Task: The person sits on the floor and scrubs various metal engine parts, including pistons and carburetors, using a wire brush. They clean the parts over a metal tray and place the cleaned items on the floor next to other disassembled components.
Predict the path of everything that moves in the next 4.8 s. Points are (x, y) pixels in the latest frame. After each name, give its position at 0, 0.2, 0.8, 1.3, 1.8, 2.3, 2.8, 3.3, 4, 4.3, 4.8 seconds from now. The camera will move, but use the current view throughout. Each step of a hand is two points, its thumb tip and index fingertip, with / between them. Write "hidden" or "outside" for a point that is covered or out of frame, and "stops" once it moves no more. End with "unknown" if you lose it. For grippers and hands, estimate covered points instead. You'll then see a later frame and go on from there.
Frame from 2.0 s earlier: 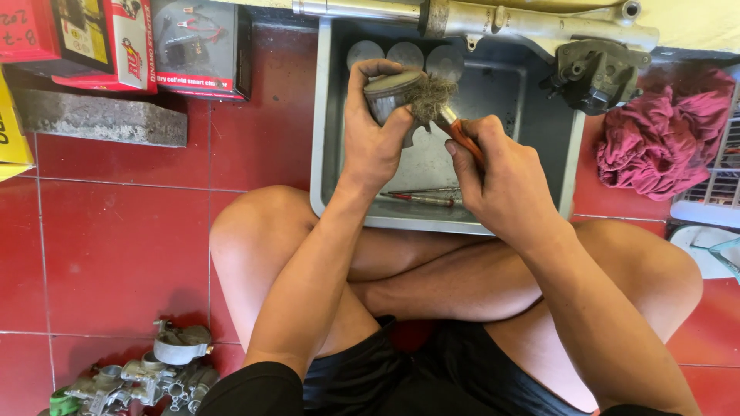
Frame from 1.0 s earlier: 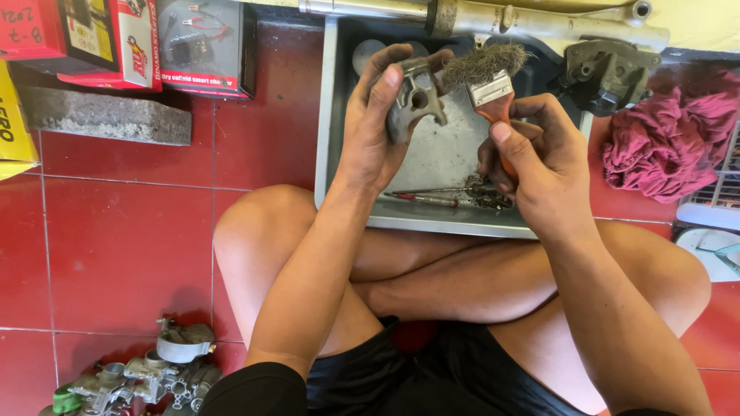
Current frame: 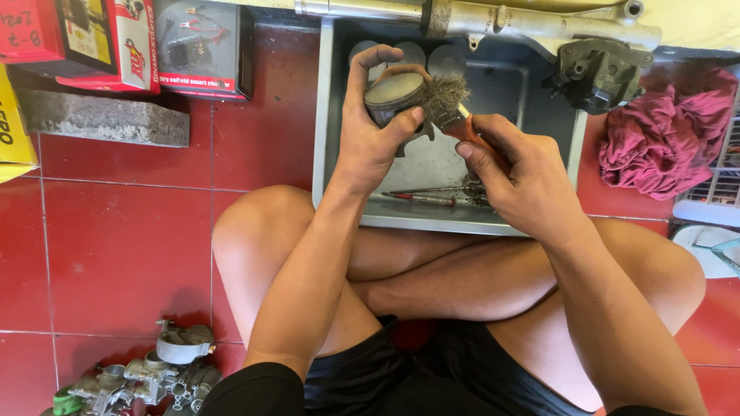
grey metal piston: (398, 102) (401, 96) (440, 109) (448, 122) (456, 140) (455, 132) (460, 132) (411, 83) (414, 92) (430, 104) (442, 104)
orange-handled brush: (469, 133) (477, 125) (592, 75) (590, 108) (528, 137) (500, 167) (504, 166) (597, 108) (476, 145) (485, 145) (495, 147)
left hand: (421, 110)/(397, 61) (427, 110)/(398, 65) (474, 123)/(442, 66) (465, 146)/(457, 90) (482, 158)/(471, 112) (467, 147)/(470, 118) (468, 154)/(475, 121) (378, 68)/(421, 51) (386, 71)/(430, 68) (406, 79)/(461, 77) (421, 74)/(456, 65)
right hand: (466, 147)/(472, 142) (476, 143)/(478, 123) (608, 87)/(597, 56) (570, 119)/(562, 106) (475, 145)/(499, 127) (447, 160)/(455, 149) (445, 163)/(459, 146) (530, 96)/(546, 83) (466, 148)/(469, 134) (470, 140)/(474, 134) (477, 144)/(483, 130)

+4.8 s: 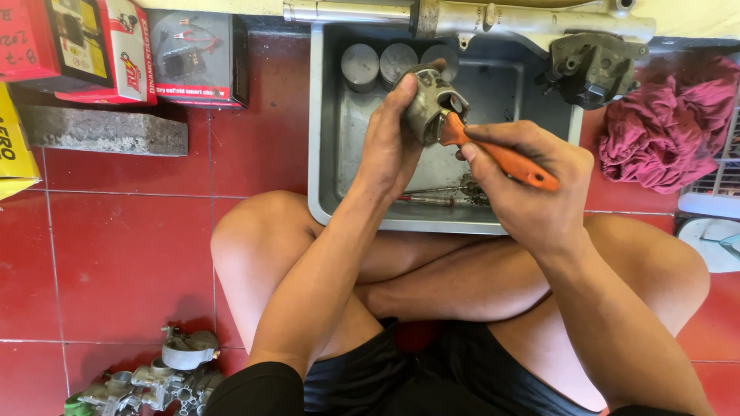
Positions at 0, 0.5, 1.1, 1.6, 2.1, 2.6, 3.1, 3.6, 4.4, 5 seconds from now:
grey metal piston: (432, 106) (398, 107) (424, 130) (425, 124) (425, 125) (431, 116) (440, 126) (425, 104) (423, 128) (400, 109)
orange-handled brush: (486, 148) (531, 157) (475, 177) (528, 139) (482, 160) (574, 112) (486, 146) (566, 103) (510, 128) (543, 120)
left hand: (410, 78)/(446, 67) (360, 78)/(404, 65) (388, 92)/(428, 92) (416, 102)/(445, 90) (390, 88)/(438, 103) (461, 143)/(443, 81) (458, 157)/(454, 100) (411, 88)/(418, 64) (405, 102)/(427, 104) (378, 84)/(397, 83)
right hand: (468, 145)/(473, 132) (508, 156)/(521, 143) (429, 176)/(428, 155) (460, 141)/(475, 116) (426, 161)/(428, 138) (488, 120)/(502, 110) (445, 160)/(454, 145) (514, 94)/(536, 79) (491, 125)/(492, 120) (544, 115)/(537, 111)

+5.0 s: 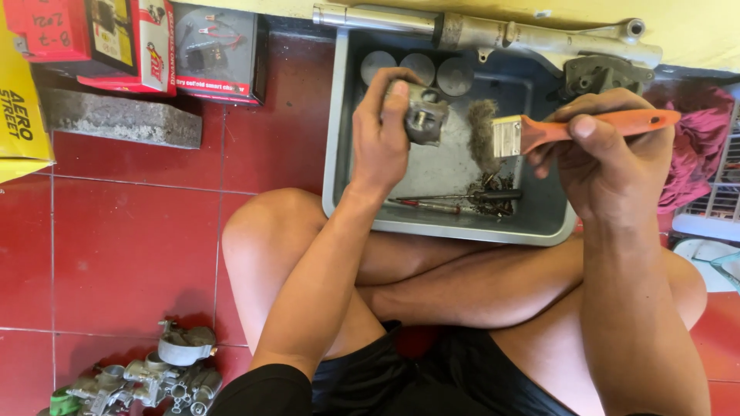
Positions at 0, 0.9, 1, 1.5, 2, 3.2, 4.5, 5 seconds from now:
grey metal piston: (422, 114) (452, 147) (451, 143) (483, 98) (486, 88) hidden hidden hidden
orange-handled brush: (561, 131) (472, 158) (458, 155) (493, 107) (499, 101) (217, 366) hidden (205, 281)
rounded grey metal housing: (185, 343) (185, 343) (185, 343) (185, 343) (185, 343) (185, 343) (185, 318) (187, 313)
left hand: (404, 88)/(420, 90) (464, 169)/(449, 129) (461, 168)/(446, 123) (443, 131)/(421, 98) (438, 144)/(428, 96) outside outside outside
right hand: (562, 126)/(555, 123) (466, 184)/(457, 131) (462, 181)/(452, 132) (469, 119)/(508, 85) (470, 108)/(506, 78) (157, 315)/(148, 316) (203, 335)/(179, 306) (192, 297)/(184, 277)

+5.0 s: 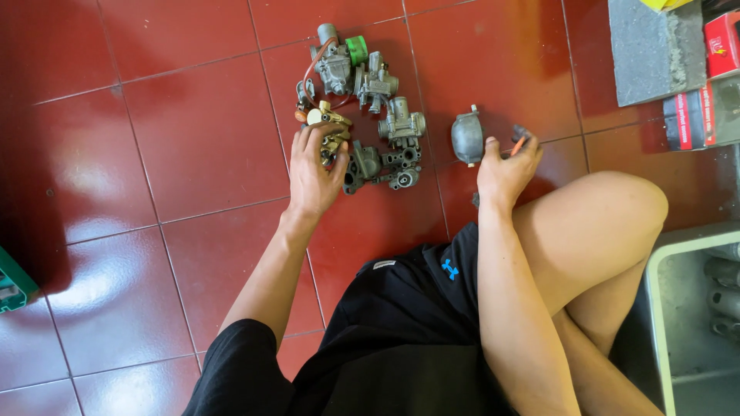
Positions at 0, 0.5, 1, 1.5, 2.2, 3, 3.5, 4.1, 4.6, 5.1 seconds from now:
orange-handled brush: (515, 150) (484, 173) (485, 183) (494, 162) (485, 160) (484, 167) (725, 242) outside outside outside
rounded grey metal housing: (467, 138) (458, 136) (440, 140) (451, 148) (457, 159) (448, 161) stops
small metal part with orange bulb: (304, 98) (304, 98) (304, 98) (304, 98) (309, 96) (289, 107) (661, 163) outside outside outside
left hand: (344, 144)/(342, 130) (342, 145)/(332, 125) (337, 153)/(317, 124) (327, 129)/(296, 112) (323, 97)/(307, 86) (272, 87)/(295, 92) (670, 154)/(691, 122) outside outside outside
right hand: (490, 140)/(516, 131) (446, 164)/(470, 148) (442, 166)/(453, 147) (491, 157)/(493, 136) (476, 159)/(482, 137) (478, 143)/(469, 138) outside outside outside outside

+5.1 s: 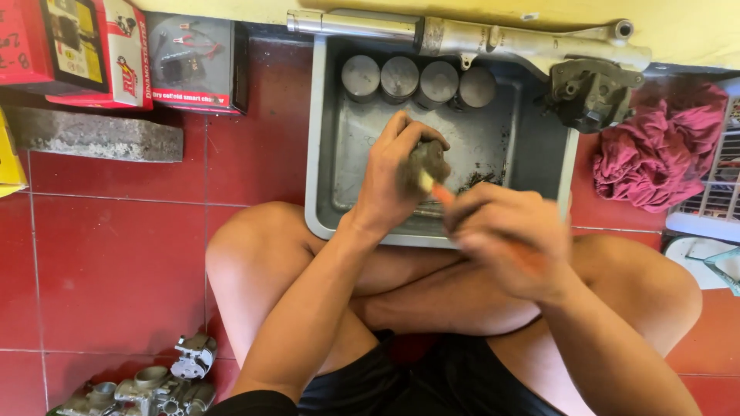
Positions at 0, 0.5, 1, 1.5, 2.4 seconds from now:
orange-handled brush: (462, 210) (502, 161) (474, 164) (528, 184) hidden
small metal part with orange bulb: (428, 161) (434, 137) (405, 112) (372, 93) (363, 93)
black-handled screwdriver: (447, 203) (447, 203) (447, 203) (447, 203) (463, 170)
left hand: (438, 157)/(441, 146) (449, 140)/(448, 114) (402, 107)/(411, 95) (350, 81)/(384, 77) (346, 78)/(379, 77)
right hand: (456, 236)/(459, 252) (520, 180)/(492, 202) (445, 182)/(451, 170) (449, 182)/(461, 182) (475, 192)/(472, 178)

